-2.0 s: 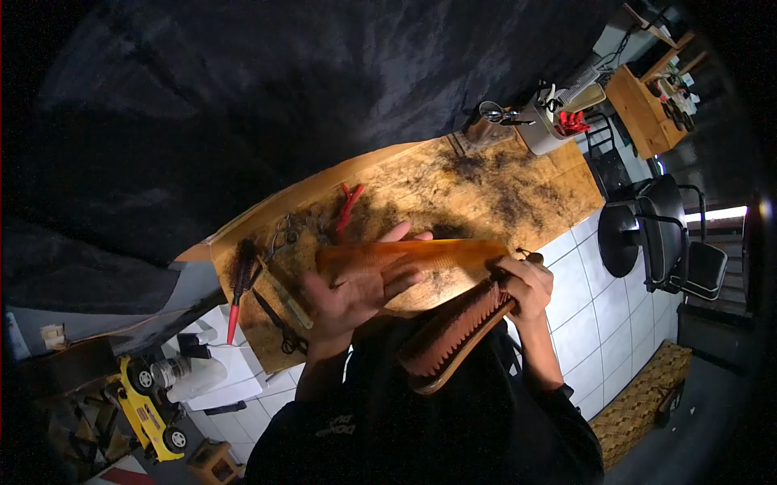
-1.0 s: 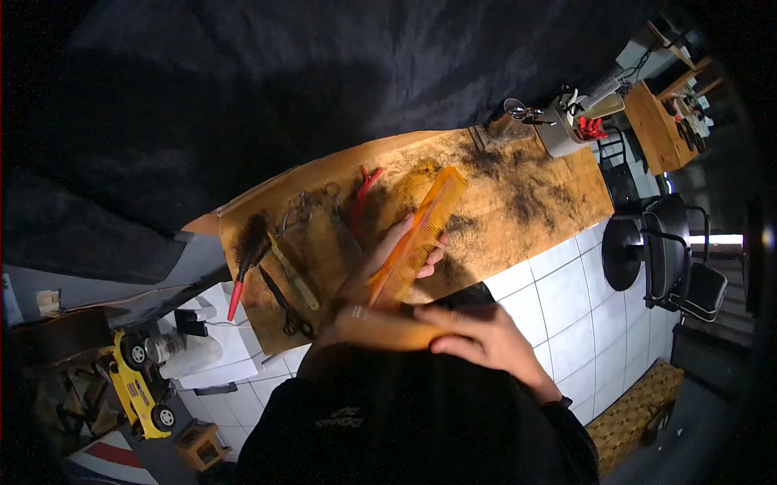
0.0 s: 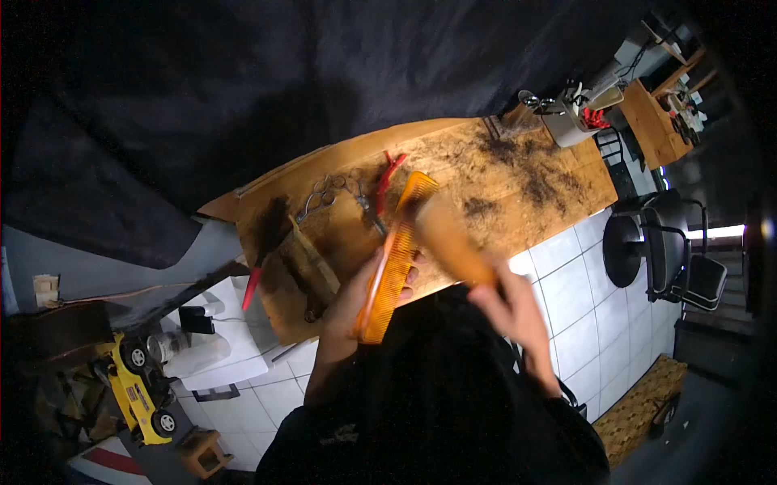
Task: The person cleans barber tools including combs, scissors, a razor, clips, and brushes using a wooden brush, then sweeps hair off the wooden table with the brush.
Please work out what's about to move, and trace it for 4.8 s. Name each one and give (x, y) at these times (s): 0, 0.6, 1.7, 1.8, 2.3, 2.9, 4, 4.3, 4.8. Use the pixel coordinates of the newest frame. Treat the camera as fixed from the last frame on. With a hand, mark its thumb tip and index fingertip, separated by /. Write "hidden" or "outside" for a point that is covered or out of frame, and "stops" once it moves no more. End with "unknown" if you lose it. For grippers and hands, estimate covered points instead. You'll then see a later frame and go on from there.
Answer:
large orange comb: (395, 257) (447, 251) (448, 224) (442, 211) (434, 233) (428, 224) (432, 232) (435, 211) (435, 218)
wooden cleaning brush: (461, 252) (519, 208) (517, 156) (482, 227) (510, 145) (493, 140) (490, 168) (471, 254) (527, 147)
left hand: (377, 253)/(406, 242) (437, 227)/(467, 231) (433, 205)/(459, 209) (425, 197)/(453, 196) (412, 214)/(448, 205) (410, 210)/(444, 209) (419, 207)/(443, 211) (419, 196)/(442, 195) (427, 212)/(444, 198)
right hand: (468, 292)/(475, 253) (530, 244)/(530, 214) (521, 189)/(521, 166) (508, 258)/(500, 231) (516, 179)/(519, 154) (503, 177)/(508, 147) (506, 199)/(511, 173) (502, 272)/(490, 241) (534, 175)/(538, 153)

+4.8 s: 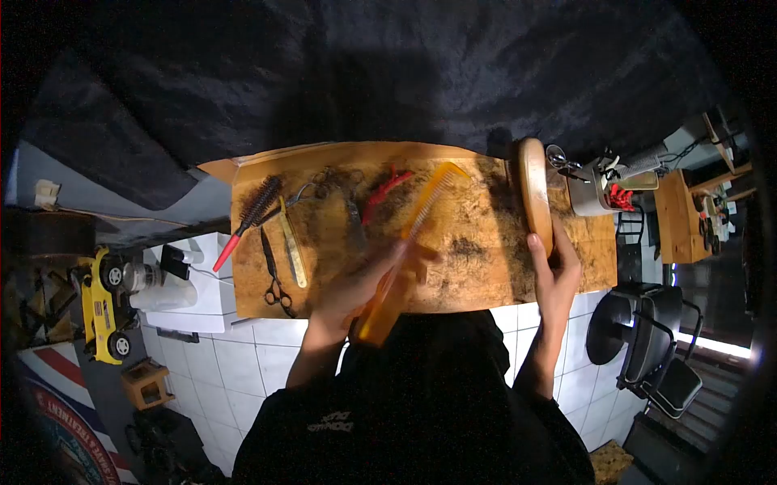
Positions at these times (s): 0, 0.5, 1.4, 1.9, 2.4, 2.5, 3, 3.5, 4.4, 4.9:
large orange comb: (408, 251) (389, 221) (424, 244) (417, 249) (422, 247) (426, 246) (442, 226) (354, 227) (367, 272) (371, 276)
wooden cleaning brush: (535, 206) (492, 222) (396, 314) (470, 238) (544, 214) (542, 221) (479, 249) (496, 234) (463, 220) (468, 223)
left hand: (401, 243)/(426, 233) (393, 229)/(388, 209) (436, 265)/(429, 225) (424, 281)/(416, 237) (427, 282)/(413, 240) (437, 278)/(424, 245) (413, 254)/(393, 219) (389, 256)/(387, 235) (422, 259)/(426, 253) (427, 266)/(435, 251)
right hand: (532, 238)/(546, 216) (469, 271)/(486, 236) (436, 348)/(444, 302) (478, 297)/(490, 259) (531, 241)/(531, 232) (511, 258)/(517, 240) (461, 305)/(480, 266) (490, 293)/(507, 250) (472, 279)/(486, 229) (473, 282)/(492, 233)

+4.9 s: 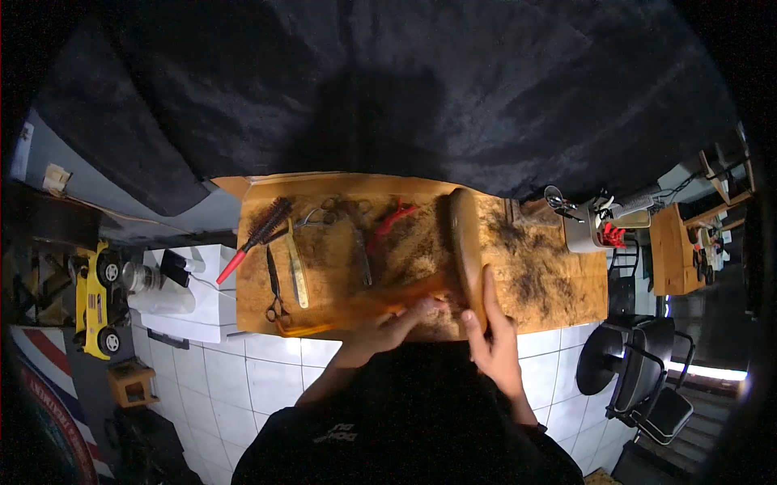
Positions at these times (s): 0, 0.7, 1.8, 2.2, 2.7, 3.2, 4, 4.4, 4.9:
large orange comb: (374, 303) (375, 274) (359, 272) (384, 278) (389, 282) (388, 290) (432, 315) (422, 291) (429, 294)
wooden cleaning brush: (467, 258) (489, 247) (463, 263) (486, 253) (495, 247) (481, 252) (479, 243) (451, 254) (453, 254)
left hand: (427, 297)/(435, 283) (422, 275)/(439, 260) (409, 267)/(429, 264) (428, 284)/(431, 284) (416, 283)/(429, 276) (410, 292)/(422, 290) (441, 327)/(451, 316) (415, 301)/(429, 296) (419, 310)/(435, 301)
right hand: (468, 313)/(488, 269) (485, 301)/(505, 257) (476, 314)/(486, 271) (491, 301)/(502, 261) (494, 298)/(505, 256) (489, 304)/(498, 261) (477, 290)/(495, 249) (462, 305)/(471, 261) (464, 304)/(471, 262)

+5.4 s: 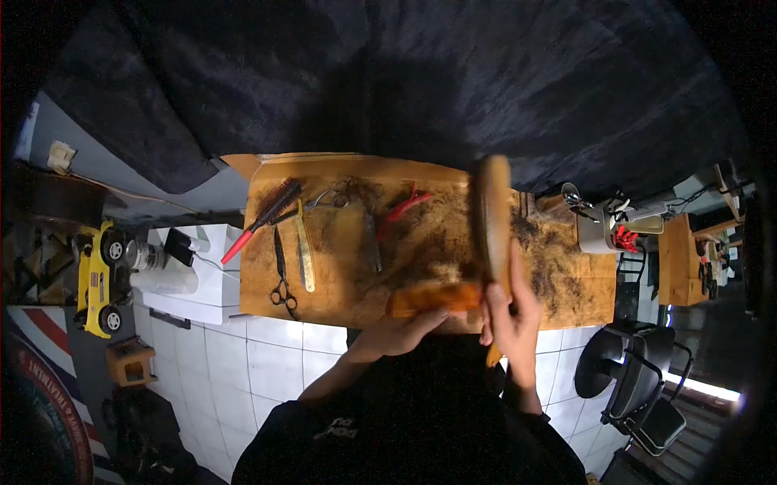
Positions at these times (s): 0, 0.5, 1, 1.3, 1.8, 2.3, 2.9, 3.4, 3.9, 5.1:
large orange comb: (459, 296) (463, 285) (461, 283) (460, 278) (465, 289) (467, 292) (461, 271) (446, 256) (435, 252) (431, 268)
wooden cleaning brush: (494, 236) (490, 239) (494, 233) (452, 249) (458, 247) (456, 241) (471, 224) (443, 246) (421, 261) (498, 226)
left hand: (442, 305)/(457, 298) (456, 299)/(463, 287) (449, 293)/(458, 286) (442, 300)/(445, 288) (450, 311)/(452, 297) (450, 311)/(451, 295) (447, 293)/(452, 284) (430, 281)/(433, 277) (415, 286)/(421, 284) (418, 276)/(432, 265)
right hand: (494, 287)/(511, 243) (490, 293)/(505, 249) (490, 288)/(505, 245) (465, 309)/(476, 261) (472, 308)/(478, 260) (462, 311)/(474, 259) (461, 307)/(471, 258) (461, 317)/(468, 263) (454, 318)/(452, 273) (491, 282)/(506, 236)

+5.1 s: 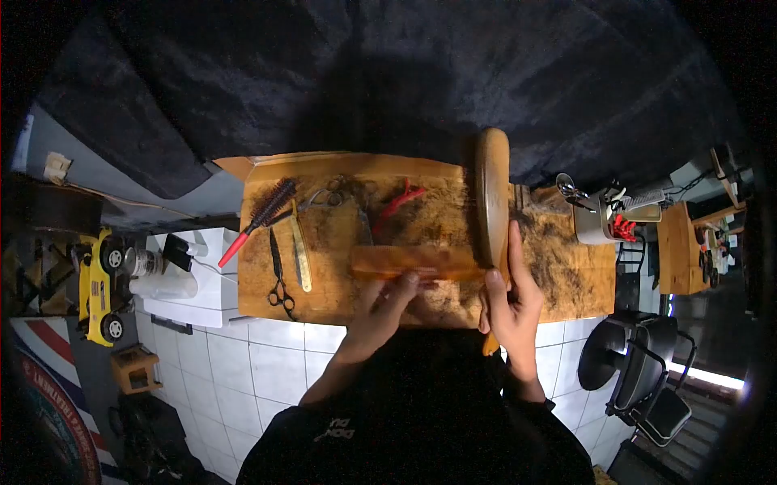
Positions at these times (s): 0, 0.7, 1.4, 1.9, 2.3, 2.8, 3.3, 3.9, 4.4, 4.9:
large orange comb: (425, 263) (403, 248) (398, 245) (396, 247) (414, 263) (422, 251) (421, 262) (415, 271) (413, 244) (375, 299)
wooden cleaning brush: (492, 218) (443, 240) (510, 224) (537, 214) (451, 253) (396, 293) (400, 309) (518, 229) (458, 245) (485, 225)
left hand: (413, 271)/(427, 260) (379, 258)/(394, 246) (375, 259)/(387, 249) (362, 256)/(379, 240) (395, 278)/(388, 254) (428, 289)/(409, 231) (428, 288)/(416, 250) (417, 320)/(404, 299) (425, 299)/(434, 283) (392, 311)/(413, 291)
right hand: (486, 275)/(501, 228) (459, 298)/(469, 255) (511, 270)/(525, 229) (523, 258)/(545, 221) (456, 323)/(467, 275) (441, 353)/(436, 313) (443, 357)/(441, 323) (493, 289)/(480, 284) (444, 326)/(449, 315) (472, 298)/(472, 289)

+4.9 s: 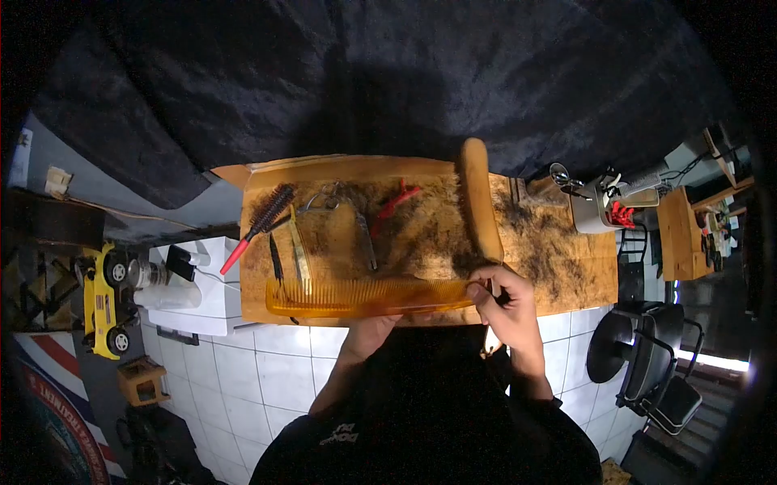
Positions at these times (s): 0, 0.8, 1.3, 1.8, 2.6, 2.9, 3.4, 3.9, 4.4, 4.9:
large orange comb: (374, 297) (389, 287) (397, 282) (387, 270) (423, 287) (413, 273) (433, 278) (438, 284) (443, 280) (443, 270)
wooden cleaning brush: (480, 218) (479, 223) (490, 219) (479, 223) (474, 219) (444, 240) (448, 232) (460, 216) (448, 221) (415, 237)
left hand: (391, 308)/(411, 288) (402, 287)/(418, 280) (423, 294)/(433, 282) (413, 276)/(425, 265) (428, 289)/(441, 283) (400, 280)/(422, 277) (432, 295)/(437, 286) (433, 295)/(444, 281) (438, 294)/(445, 282) (434, 303)/(437, 290)
right hand: (471, 292)/(470, 283) (484, 282)/(498, 233) (493, 268)/(510, 223) (481, 283)/(494, 236) (477, 271)/(493, 225) (458, 298)/(468, 249) (462, 287)/(473, 237) (460, 281)/(476, 230) (456, 287)/(463, 241) (444, 304)/(447, 247)

